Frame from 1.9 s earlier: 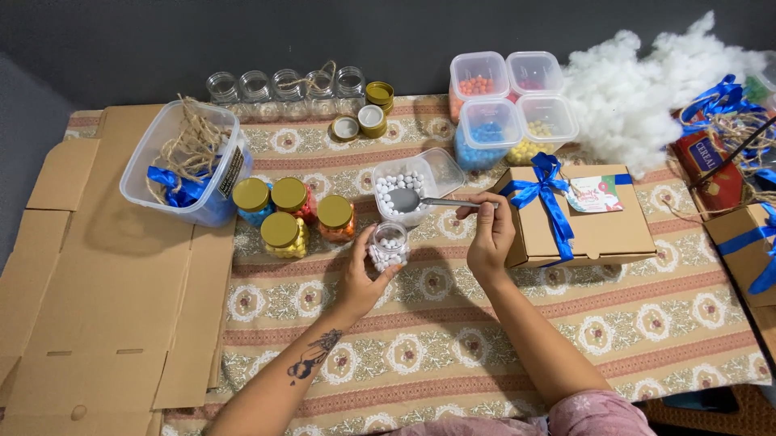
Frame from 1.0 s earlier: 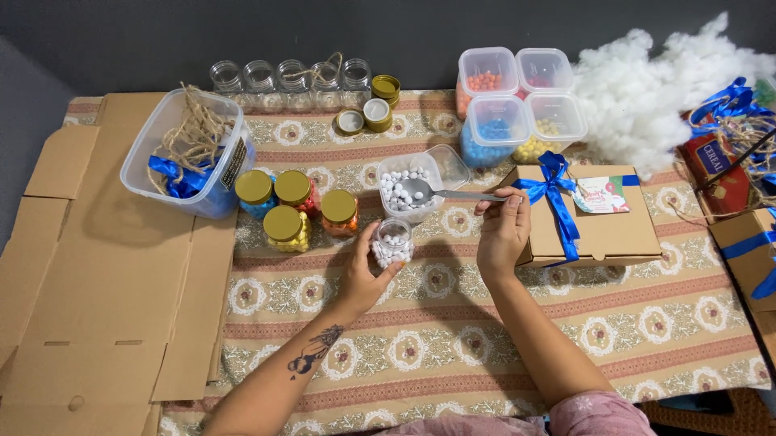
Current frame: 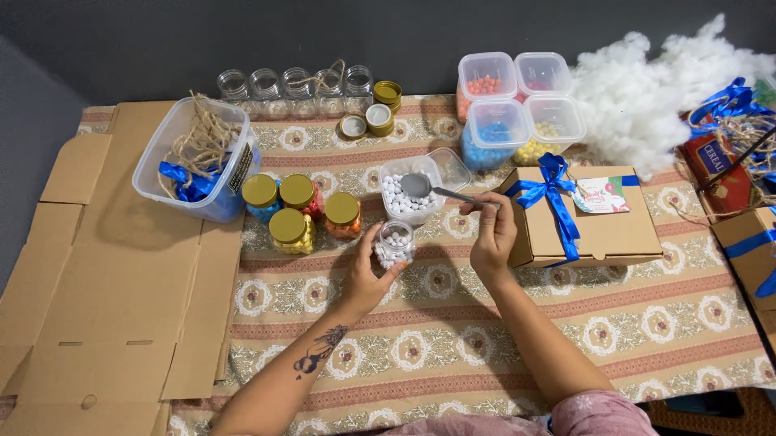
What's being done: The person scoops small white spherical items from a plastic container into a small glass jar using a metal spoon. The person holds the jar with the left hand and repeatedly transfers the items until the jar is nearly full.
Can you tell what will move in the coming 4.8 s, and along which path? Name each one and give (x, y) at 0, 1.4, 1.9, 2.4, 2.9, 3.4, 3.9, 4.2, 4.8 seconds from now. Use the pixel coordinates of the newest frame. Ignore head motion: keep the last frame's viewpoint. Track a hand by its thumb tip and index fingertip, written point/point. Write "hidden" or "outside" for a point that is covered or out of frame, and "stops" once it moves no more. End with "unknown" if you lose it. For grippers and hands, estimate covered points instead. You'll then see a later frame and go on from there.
metal spoon: (446, 193) (448, 195) (426, 198) (436, 205) (450, 221) (442, 199) (429, 207) (434, 209) (447, 217)
right hand: (493, 204)/(477, 200) (483, 224)/(469, 215) (470, 218)/(452, 214) (490, 215)/(470, 214) (513, 234)/(490, 232) (478, 226)/(464, 219) (457, 234)/(444, 229) (477, 227)/(455, 224) (509, 229)/(485, 226)

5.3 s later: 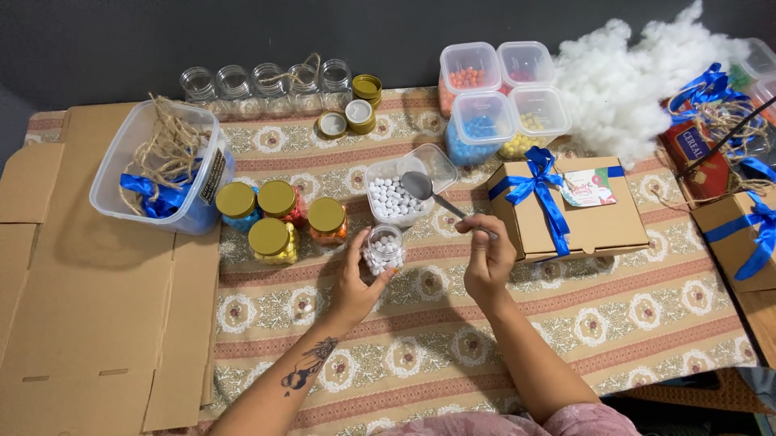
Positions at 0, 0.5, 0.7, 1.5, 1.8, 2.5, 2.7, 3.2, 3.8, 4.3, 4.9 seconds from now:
metal spoon: (445, 203) (423, 208) (421, 207) (420, 209) (418, 205) (422, 208) (427, 197) (431, 187) (421, 183) (439, 180) (445, 177)
small white ball: hidden (254, 345) (254, 345) (280, 340) hidden hidden hidden hidden hidden hidden hidden
left hand: (395, 271)/(367, 232) (396, 277)/(367, 234) (393, 290)/(364, 228) (283, 342)/(291, 329) (376, 288)/(384, 285) (398, 281)/(367, 236) (398, 282)/(370, 241) (398, 276)/(371, 235) (396, 278)/(370, 233) (394, 278)/(371, 236) (385, 269)/(362, 233)
right hand: (480, 230)/(464, 223) (435, 232)/(448, 210) (428, 237)/(449, 214) (417, 241)/(425, 224) (415, 241)/(425, 225) (432, 232)/(444, 209) (454, 201)/(440, 198) (445, 167)/(431, 184) (446, 180)/(430, 193) (468, 165)/(450, 174) (487, 162)/(471, 167)

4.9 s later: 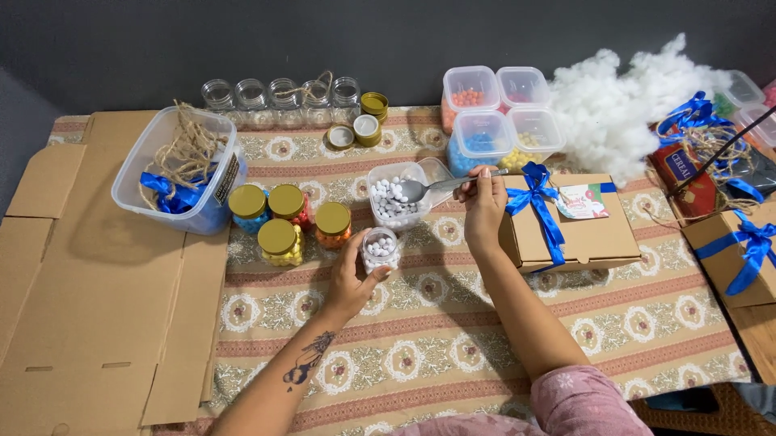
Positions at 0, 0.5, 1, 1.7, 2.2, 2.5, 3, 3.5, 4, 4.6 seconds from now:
metal spoon: (447, 183) (448, 182) (441, 200) (447, 183) (440, 187) (444, 187) (445, 198) (437, 191) (444, 186) (442, 207)
right hand: (487, 170)/(471, 175) (488, 169)/(472, 173) (476, 178)/(461, 186) (477, 181)/(461, 181) (475, 176)/(459, 181) (485, 174)/(471, 177) (482, 187)/(465, 191) (465, 184)/(451, 187) (480, 177)/(467, 180) (467, 194)/(453, 200)

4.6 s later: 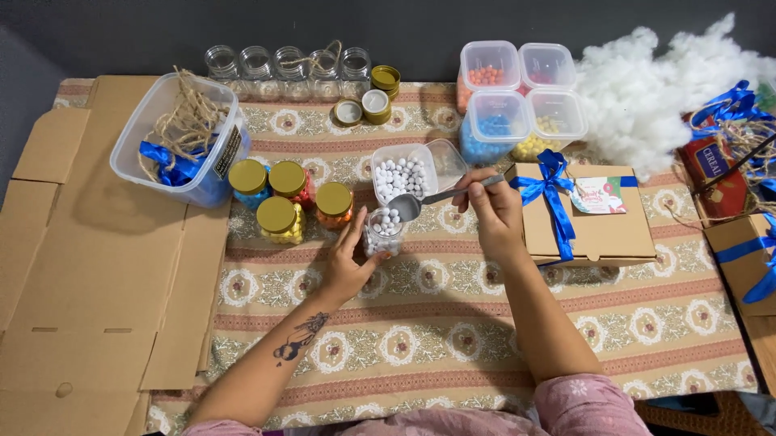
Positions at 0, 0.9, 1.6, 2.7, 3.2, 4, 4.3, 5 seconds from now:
metal spoon: (445, 194) (446, 177) (448, 197) (452, 175) (453, 189) (437, 176) (437, 180) (460, 178)
right hand: (473, 182)/(458, 187) (484, 169)/(470, 170) (479, 186)/(464, 189) (492, 169)/(477, 169) (495, 173)/(476, 179) (458, 179)/(450, 178) (467, 175)/(452, 176) (507, 166)/(490, 167)

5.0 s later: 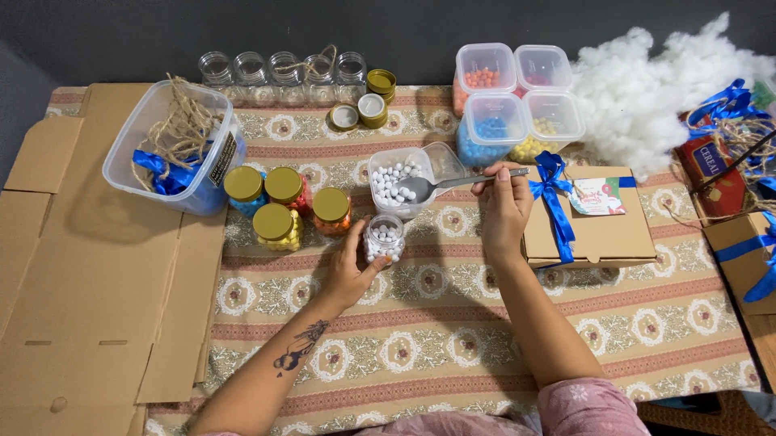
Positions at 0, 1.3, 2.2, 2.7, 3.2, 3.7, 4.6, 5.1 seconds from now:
metal spoon: (460, 182) (432, 189) (443, 201) (428, 188) (451, 183) (460, 180) (451, 200) (434, 186)
right hand: (507, 170)/(490, 170) (458, 185)/(444, 187) (475, 189)/(459, 194) (447, 190)/(439, 191) (489, 175)/(475, 178) (502, 173)/(489, 173) (497, 187)/(478, 194) (458, 188)/(449, 192)

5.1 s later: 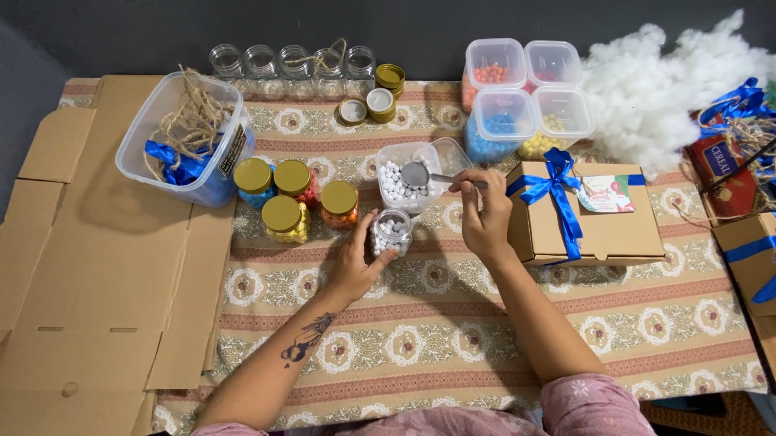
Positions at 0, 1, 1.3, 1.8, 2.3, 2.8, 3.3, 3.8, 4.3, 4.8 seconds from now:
metal spoon: (443, 178) (466, 184) (456, 189) (445, 182) (453, 176) (466, 184) (448, 176) (443, 182) (458, 177) (461, 191)
right hand: (467, 180)/(458, 184) (517, 169)/(497, 175) (495, 189)/(476, 192) (475, 175)/(460, 177) (493, 167)/(479, 168) (515, 171)/(496, 175) (473, 185)/(460, 183) (480, 174)/(459, 177) (507, 169)/(489, 169) (512, 177)/(487, 184)

